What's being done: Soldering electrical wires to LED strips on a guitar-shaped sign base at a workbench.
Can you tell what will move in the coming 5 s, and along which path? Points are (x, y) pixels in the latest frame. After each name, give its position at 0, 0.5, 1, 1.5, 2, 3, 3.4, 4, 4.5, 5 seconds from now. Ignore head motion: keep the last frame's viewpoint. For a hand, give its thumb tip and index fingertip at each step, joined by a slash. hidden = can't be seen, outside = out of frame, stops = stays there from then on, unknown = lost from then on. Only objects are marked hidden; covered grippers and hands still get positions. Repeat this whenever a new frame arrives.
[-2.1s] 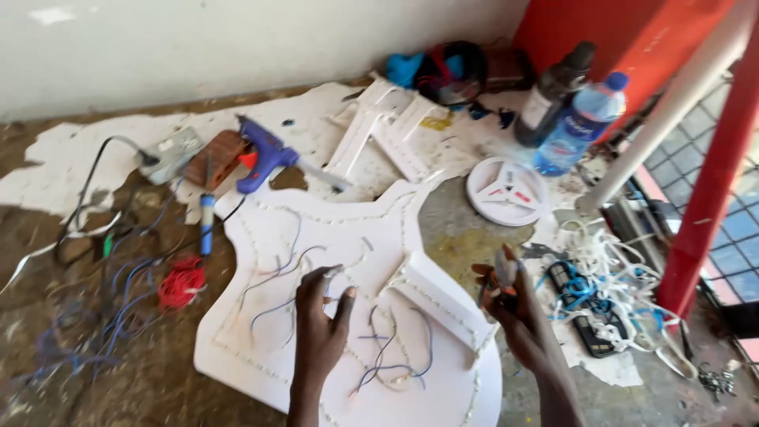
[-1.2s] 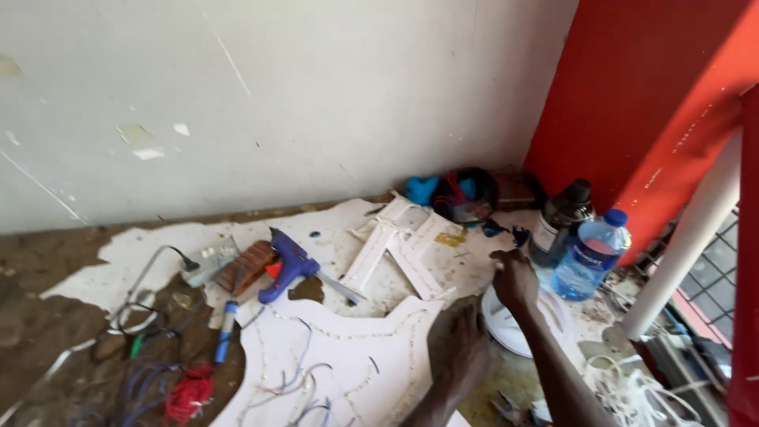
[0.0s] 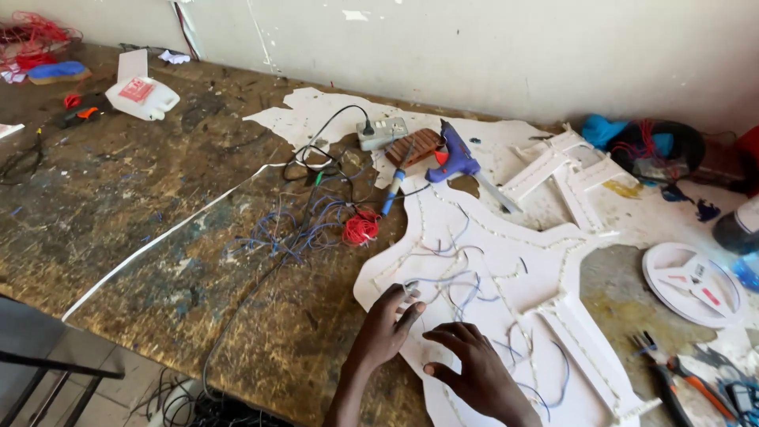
blue and grey soldering iron: (396, 183) (396, 183) (385, 188) (373, 187) (384, 225) (460, 246) (516, 272) (522, 296) (507, 305) (507, 305)
purple hot glue gun: (458, 157) (458, 157) (441, 163) (441, 158) (468, 142) (435, 175) stops
left hand: (421, 304)/(423, 297) (385, 226)/(378, 224) (380, 220)/(373, 209) (371, 220)/(365, 213) (359, 248)/(363, 244) (430, 285)/(420, 257) (389, 271)/(405, 262) (382, 278)/(370, 277) (388, 269)/(382, 255) (378, 266)/(370, 240)
right hand: (423, 368)/(423, 337) (417, 217)/(418, 217) (432, 181)/(453, 184) (414, 192)/(412, 175) (447, 188)/(445, 170) (438, 296)/(428, 259) (497, 278)/(500, 253) (547, 268)/(530, 276) (543, 284)/(519, 289) (544, 284)/(520, 288)

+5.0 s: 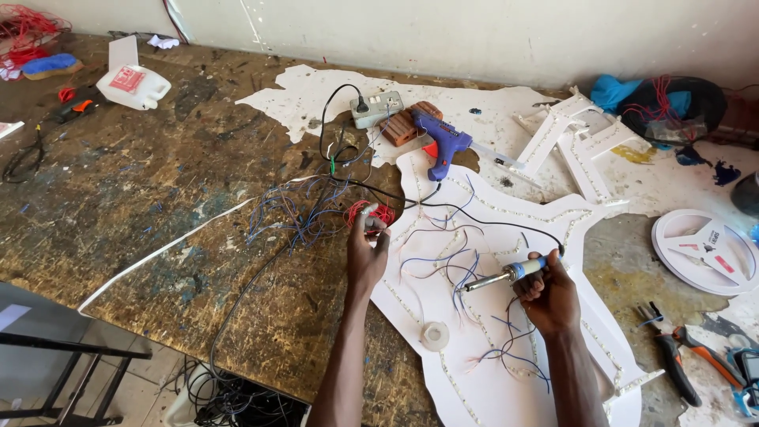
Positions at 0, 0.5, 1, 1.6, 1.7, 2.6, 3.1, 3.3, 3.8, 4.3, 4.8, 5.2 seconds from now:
blue and grey soldering iron: (516, 272) (518, 273) (520, 272) (526, 271) (527, 270) (522, 271) (520, 271) (519, 271) (519, 270) (520, 270) (576, 271) (592, 264)
left hand: (385, 234)/(377, 207) (408, 283)/(422, 274) (419, 293)/(435, 271) (431, 289)/(432, 286) (431, 290)/(432, 292) (440, 286)/(457, 281) (449, 298)/(442, 291) (450, 295)/(444, 297) (441, 292)/(440, 297) (439, 289)/(447, 302) (492, 303)/(490, 304) (509, 302)/(507, 305)
right hand: (555, 251)/(530, 255) (558, 253)/(532, 256) (557, 252)/(535, 258) (558, 252)/(539, 258) (559, 252)/(539, 258) (561, 253)/(535, 254) (561, 253)/(535, 254) (560, 254)/(535, 255) (559, 254)/(534, 255) (560, 253)/(535, 254) (600, 215)/(577, 238) (604, 205)/(588, 235)

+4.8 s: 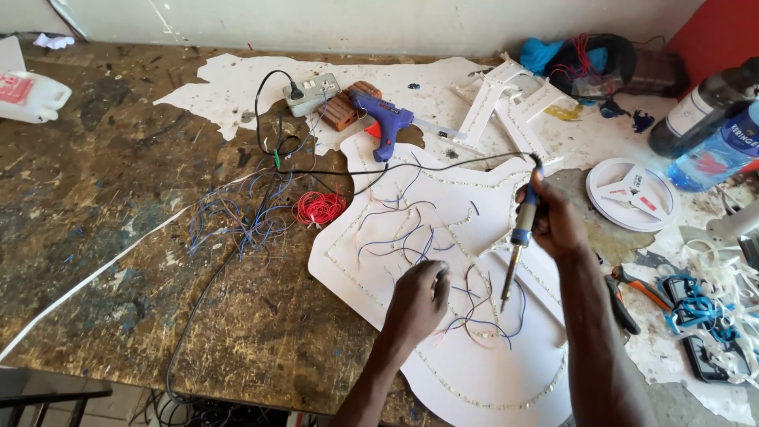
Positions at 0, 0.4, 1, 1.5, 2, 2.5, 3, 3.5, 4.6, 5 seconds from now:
blue and grey soldering iron: (522, 231) (534, 223) (498, 227) (481, 230) (471, 234) stops
short blue and orange wire: hidden (461, 254) (381, 254) (373, 266) (378, 257) (374, 255) (378, 255) stops
left hand: (447, 276)/(447, 277) (466, 271)/(464, 274) (389, 246)/(391, 243) (382, 270)/(382, 266) (388, 270)/(387, 273) (390, 269)/(389, 272) stops
right hand: (537, 175)/(519, 200) (537, 164)/(527, 196) (530, 181)/(510, 201) (521, 201)/(496, 214) (515, 206)/(489, 216) stops

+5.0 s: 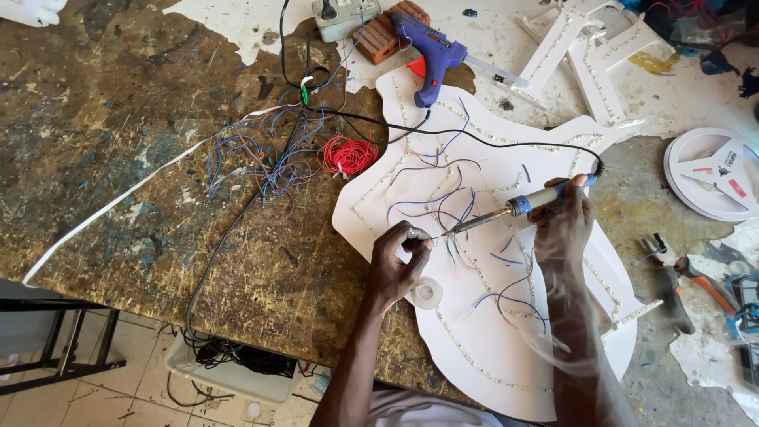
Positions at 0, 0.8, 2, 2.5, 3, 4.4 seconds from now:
blue and grey soldering iron: (519, 205) (521, 205) (563, 207) (559, 205) (548, 211) (518, 207)
short blue and orange wire: (431, 240) (396, 258) hidden (403, 276) stops
short blue and orange wire: hidden hidden (468, 204) (441, 167) (410, 223) (427, 241)
left hand: (428, 242)/(428, 245) (393, 257)/(394, 256) (470, 208)/(459, 208) (457, 160)/(457, 158) (408, 232)/(412, 227) (423, 247)/(424, 251)
right hand: (583, 177)/(547, 187) (584, 180)/(548, 187) (602, 174)/(571, 182) (600, 173)/(570, 183) (597, 172)/(568, 183) (578, 177)/(543, 190)

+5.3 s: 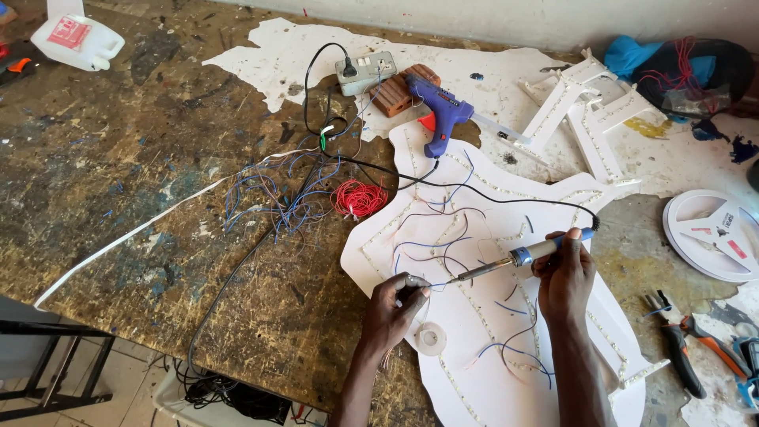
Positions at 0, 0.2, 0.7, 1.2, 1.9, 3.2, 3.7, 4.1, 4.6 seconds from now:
short blue and orange wire: (432, 286) (432, 286) (432, 286) (430, 285) (381, 278) (398, 303) hidden hidden hidden
left hand: (427, 290)/(428, 296) (427, 290)/(428, 298) (427, 291)/(430, 290) (425, 289)/(429, 289) (379, 288)/(377, 290) (398, 270)/(399, 265) (428, 287)/(432, 287) (429, 291)/(431, 293) (431, 291)/(433, 294)

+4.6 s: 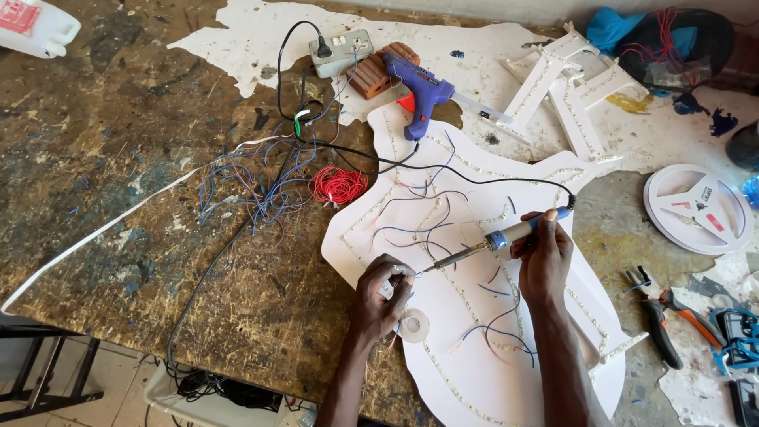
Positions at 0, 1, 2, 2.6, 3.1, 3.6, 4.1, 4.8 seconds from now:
blue and grey soldering iron: (496, 241) (497, 241) (494, 241) (499, 240) (501, 239) (514, 236) (576, 152) (529, 213)
short blue and orange wire: (413, 276) (414, 278) (411, 277) (411, 278) (399, 303) (392, 303) stops
left hand: (411, 276)/(413, 279) (411, 279)/(413, 283) (407, 279)/(411, 282) (405, 280)/(410, 281) (394, 307)/(390, 307) (384, 289)/(387, 290) (391, 276)/(395, 281) (446, 219)/(439, 215)
right hand: (554, 212)/(521, 219) (554, 212)/(522, 220) (552, 212)/(521, 220) (555, 212)/(524, 219) (557, 208)/(524, 218) (565, 202)/(534, 218) (624, 108)/(623, 135) (572, 172)/(549, 191)

